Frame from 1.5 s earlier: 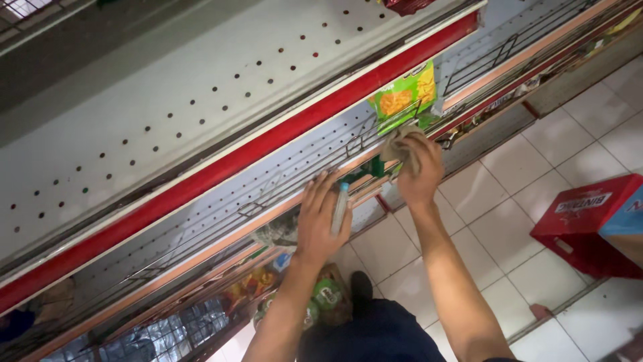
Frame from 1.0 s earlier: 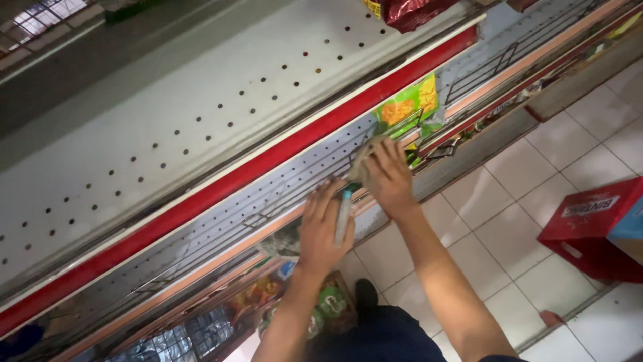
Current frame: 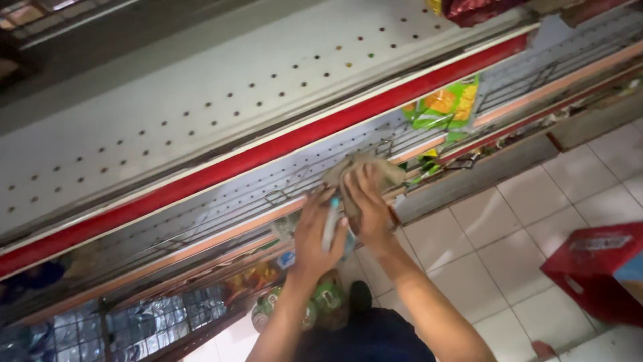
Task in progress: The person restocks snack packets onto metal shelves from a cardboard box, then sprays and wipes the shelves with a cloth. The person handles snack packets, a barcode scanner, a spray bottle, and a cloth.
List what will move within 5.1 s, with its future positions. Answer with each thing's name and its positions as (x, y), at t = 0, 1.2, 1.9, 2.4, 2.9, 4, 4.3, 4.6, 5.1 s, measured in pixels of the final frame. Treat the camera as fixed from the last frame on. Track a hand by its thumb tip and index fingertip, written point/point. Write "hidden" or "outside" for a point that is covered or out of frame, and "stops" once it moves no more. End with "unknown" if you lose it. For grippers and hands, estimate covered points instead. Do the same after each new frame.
beige cleaning cloth: (366, 173) (357, 189) (323, 207) (260, 239) (280, 202) (202, 245) (258, 222) (219, 237) (247, 223)
blue spray bottle: (334, 226) (297, 260) (261, 271) (227, 296) (222, 292) (174, 319) (176, 317) (156, 337) (213, 307)
left hand: (344, 217)/(335, 201) (310, 226)/(307, 212) (269, 259)/(264, 248) (223, 276)/(220, 258) (228, 282)/(215, 263) (168, 306)/(166, 291) (175, 303)/(171, 288) (149, 324)/(138, 301) (211, 286)/(192, 267)
right hand: (355, 196)/(354, 174) (354, 205)/(351, 186) (320, 218)/(309, 210) (253, 252)/(238, 240) (269, 225)/(274, 199) (203, 282)/(176, 263) (252, 240)/(228, 234) (211, 253)/(185, 250) (251, 248)/(228, 246)

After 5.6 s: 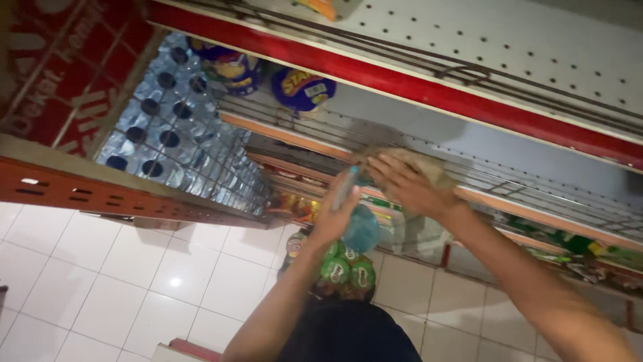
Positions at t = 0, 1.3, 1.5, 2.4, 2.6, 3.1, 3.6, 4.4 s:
beige cleaning cloth: (409, 171) (302, 132) (267, 123) (338, 154) (387, 171) (526, 222) (628, 254) (514, 340)
blue spray bottle: (357, 216) (287, 191) (268, 182) (314, 205) (348, 211) (471, 234) (522, 283) (488, 296)
left hand: (358, 189)/(353, 170) (275, 164)/(267, 146) (243, 155)/(240, 142) (316, 179)/(312, 158) (357, 190)/(355, 164) (487, 238)/(488, 204) (543, 267)/(544, 249) (497, 301)/(497, 269)
right hand: (386, 187)/(368, 167) (295, 150)/(264, 131) (265, 140)/(231, 124) (323, 183)/(321, 161) (365, 197)/(362, 171) (492, 236)/(499, 205) (614, 282)/(637, 257) (529, 336)/(535, 331)

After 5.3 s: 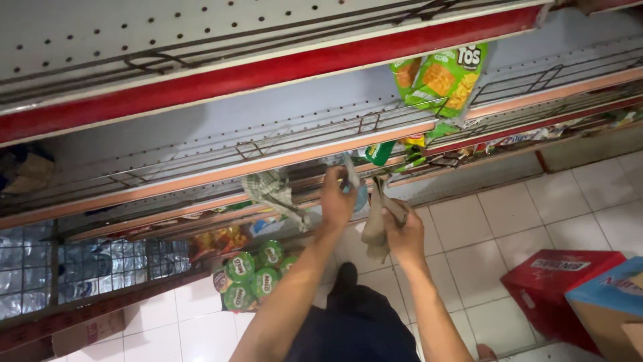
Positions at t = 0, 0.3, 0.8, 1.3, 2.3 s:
beige cleaning cloth: (379, 221) (377, 215) (366, 248) (365, 218) (347, 181)
left hand: (360, 180)/(345, 168) (374, 228)/(358, 200) (356, 245)/(350, 227) (363, 213)/(352, 194) (355, 200)/(346, 183)
right hand: (385, 210)/(390, 201) (388, 219)/(388, 210) (390, 245)/(377, 233) (389, 213)/(385, 210) (370, 173)/(376, 163)

